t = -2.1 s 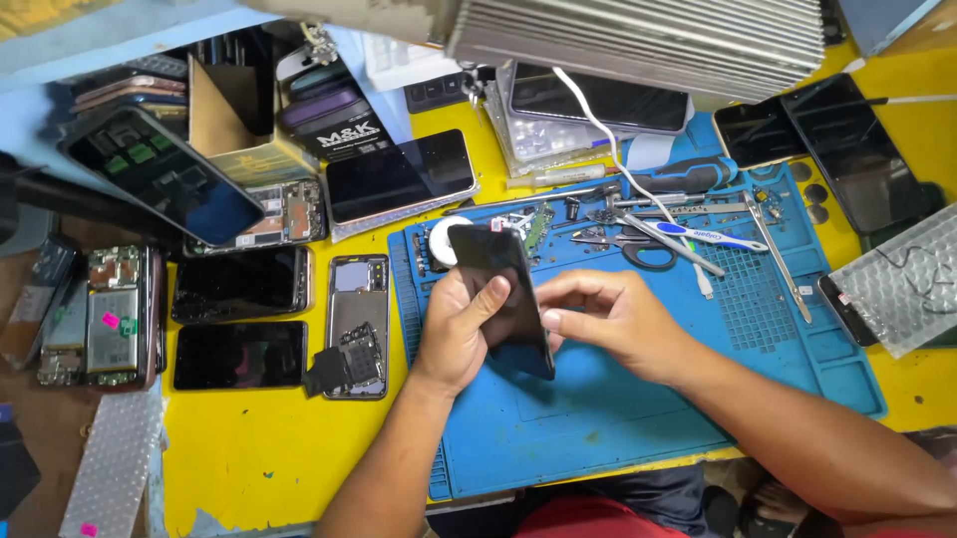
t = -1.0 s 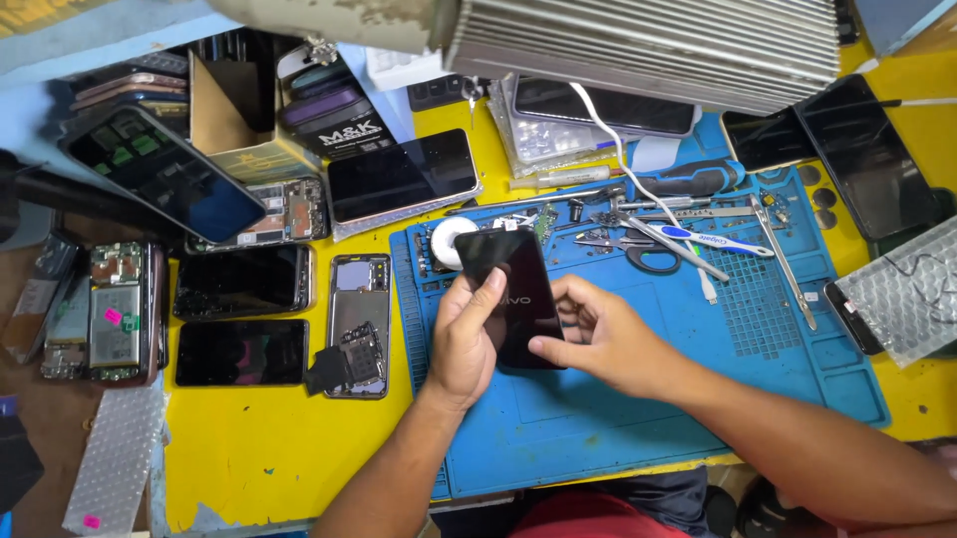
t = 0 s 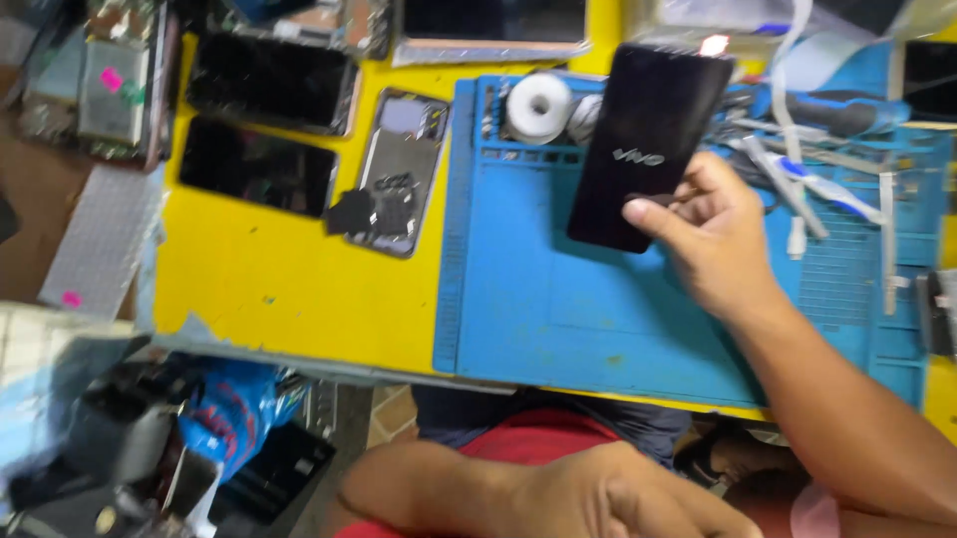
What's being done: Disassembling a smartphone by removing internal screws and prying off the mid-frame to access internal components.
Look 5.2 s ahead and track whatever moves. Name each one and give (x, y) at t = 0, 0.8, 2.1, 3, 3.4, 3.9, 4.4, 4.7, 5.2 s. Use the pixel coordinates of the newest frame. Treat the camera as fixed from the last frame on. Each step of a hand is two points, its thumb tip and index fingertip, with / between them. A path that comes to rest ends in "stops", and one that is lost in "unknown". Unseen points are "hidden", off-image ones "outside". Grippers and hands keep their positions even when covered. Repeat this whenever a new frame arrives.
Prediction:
black Vivo smartphone with open back: (646, 149) (614, 214) (576, 302) stops
left hand: outside (643, 278)/(608, 212) (567, 335)/(580, 326) (552, 331)/(572, 318) (549, 332)/(583, 319) (482, 242)/(486, 245) (549, 252)/(551, 250) (622, 277)/(614, 276) (626, 276)/(601, 288)
right hand: (630, 209)/(652, 180) (629, 238)/(629, 206) (602, 324)/(584, 298) (679, 349)/(655, 330) (681, 202)/(669, 194) (700, 181)/(691, 175) (676, 199)/(671, 192) (679, 205)/(675, 194) (680, 209)/(674, 199)

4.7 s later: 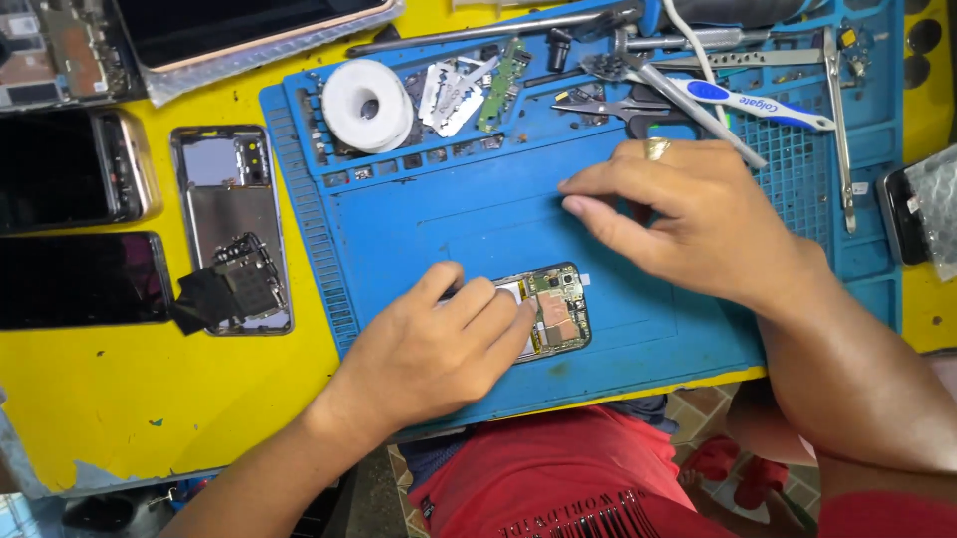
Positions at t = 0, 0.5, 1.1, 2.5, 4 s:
black motherboard cover with graphite flap: (230, 290) (230, 290) (239, 286) (543, 316) (538, 311)
left hand: (526, 320)/(521, 313) (531, 315)/(511, 328) (250, 333)/(214, 249) (563, 343)/(561, 295) (543, 359)/(554, 324)
right hand: (572, 206)/(564, 192) (576, 211)/(565, 199) (573, 203)/(567, 190) (582, 193)/(584, 183) (582, 311)/(577, 277)

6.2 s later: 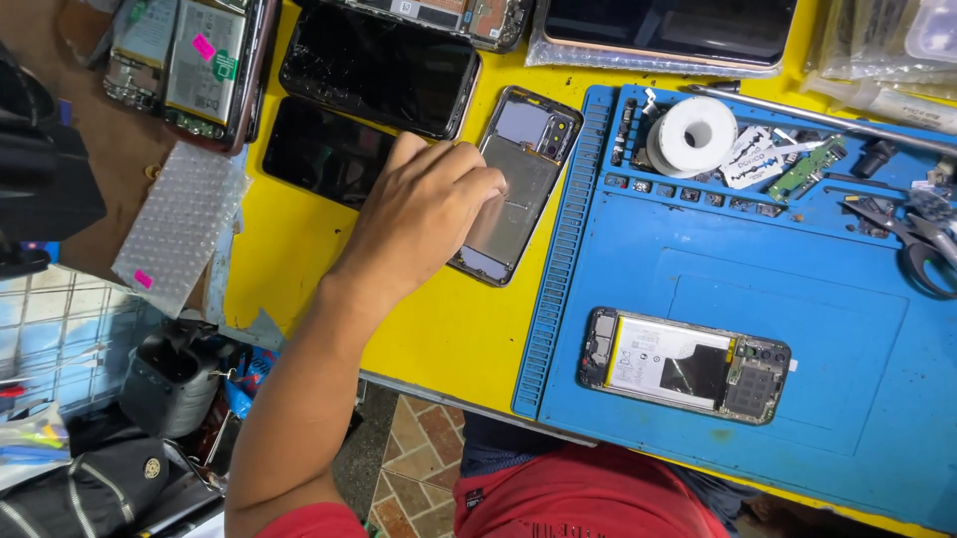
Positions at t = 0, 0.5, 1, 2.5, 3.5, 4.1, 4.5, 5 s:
small gray precision screwdriver: (935, 236) outside outside outside (933, 485) (902, 483) (928, 473) (905, 477)
left hand: (492, 195)/(492, 194) (493, 188)/(489, 202) (518, 193)/(496, 211) (772, 427)/(779, 426) (775, 415)/(783, 416) (748, 399)/(777, 378) (755, 400)/(777, 378) (758, 396)/(782, 377)

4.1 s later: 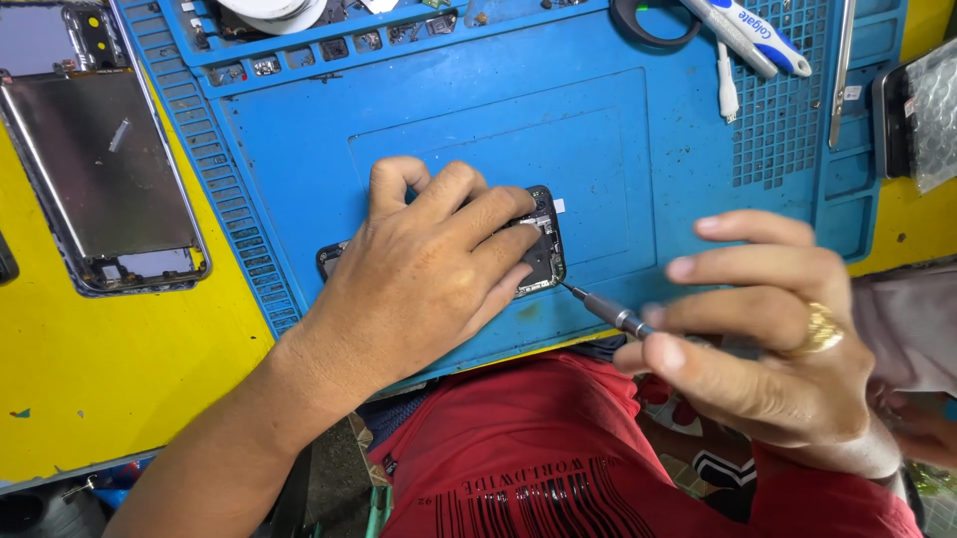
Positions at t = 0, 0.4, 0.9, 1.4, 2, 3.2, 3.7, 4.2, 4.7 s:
small gray precision screwdriver: (631, 323) (628, 317) (621, 325) (621, 333) (623, 345) (651, 255) (630, 249) (632, 244) (639, 247)
left hand: (520, 268)/(529, 233) (525, 266)/(528, 234) (525, 261)/(532, 231) (528, 260)/(530, 228) (529, 261)/(527, 232) (479, 270)/(532, 231) (368, 228)/(396, 213) (75, 189)/(81, 188) (92, 158)/(81, 172)
right hand: (609, 347)/(655, 342) (673, 331)/(664, 320) (647, 361)/(644, 349) (636, 370)/(630, 370) (599, 382)/(603, 377) (631, 263)/(695, 247) (638, 253)/(677, 235) (610, 296)/(671, 199) (629, 262)/(655, 222)

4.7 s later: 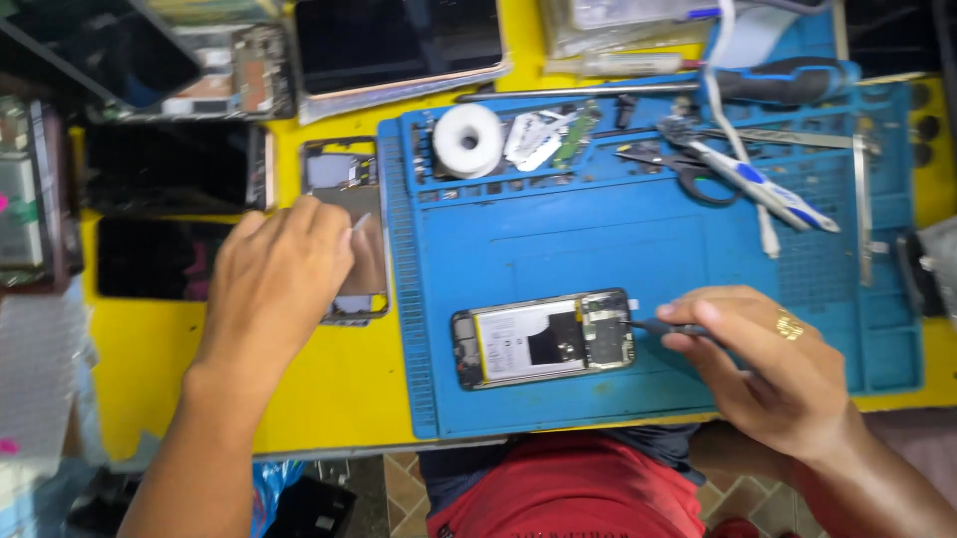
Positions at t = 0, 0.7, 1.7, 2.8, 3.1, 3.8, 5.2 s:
small gray precision screwdriver: (688, 329) (741, 269) (747, 332) (744, 330) (738, 329) (729, 318) (649, 320)
left hand: (342, 238)/(333, 245) (598, 276)/(594, 271) (599, 289)/(599, 281) (607, 299)/(603, 288) (604, 295)/(604, 285) (606, 298)/(610, 266) (589, 309)/(576, 305)
right hand: (682, 343)/(697, 309) (749, 285)/(899, 233) (750, 345)/(871, 340) (746, 342)/(889, 340) (735, 335)/(826, 337) (722, 324)/(838, 324) (639, 324)/(620, 307)

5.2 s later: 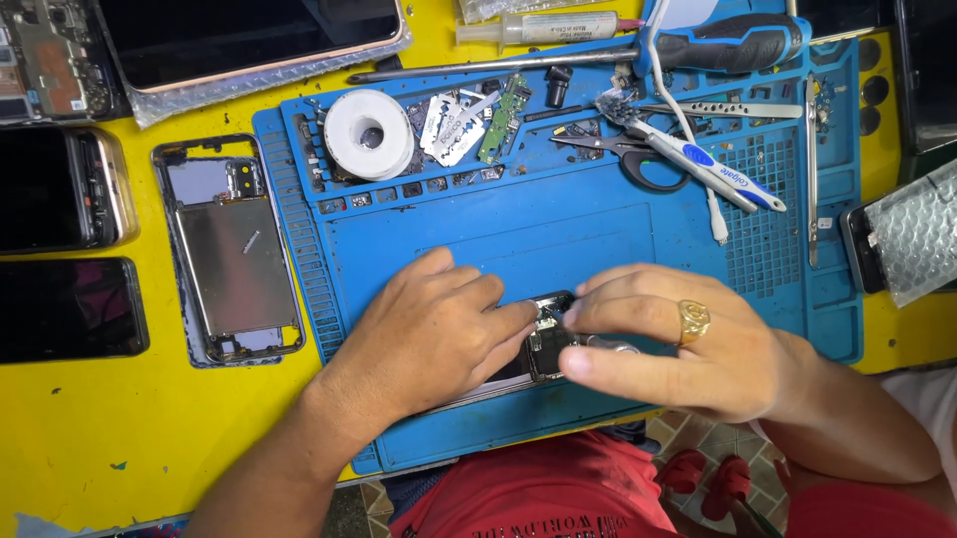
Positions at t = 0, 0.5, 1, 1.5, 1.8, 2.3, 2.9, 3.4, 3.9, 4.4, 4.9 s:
black Vivo smartphone with open back: (501, 359) (501, 359) (501, 359) (501, 359) (501, 359) (501, 359) (498, 372) (505, 388) (498, 361) (525, 362) (532, 373)
black motherboard cover with graphite flap: (544, 344) (544, 344) (544, 344) (544, 344) (544, 344) (544, 344) (544, 344) (540, 354) (517, 296) (524, 286) (540, 306)
small gray precision screwdriver: (601, 345) (565, 321) (560, 322) (597, 276) (622, 246) (609, 204) (599, 314) (593, 282) (620, 188) (632, 214) (632, 214)
left hand: (535, 328)/(521, 322) (536, 327)/(520, 325) (521, 334)/(524, 322) (523, 338)/(513, 319) (480, 372)/(455, 313) (467, 391)/(437, 338) (466, 405)/(435, 348) (493, 410)/(471, 369) (488, 404)/(485, 377) (507, 429)/(498, 410) (512, 436)/(506, 417)
right hand: (590, 358)/(566, 351) (612, 357)/(566, 347) (618, 363)/(559, 355) (581, 349)/(560, 353) (618, 281)/(662, 201) (606, 216)/(579, 158) (592, 258)/(577, 220) (619, 303)/(621, 282) (640, 201)/(641, 180) (571, 400)/(548, 365) (559, 410)/(533, 365)

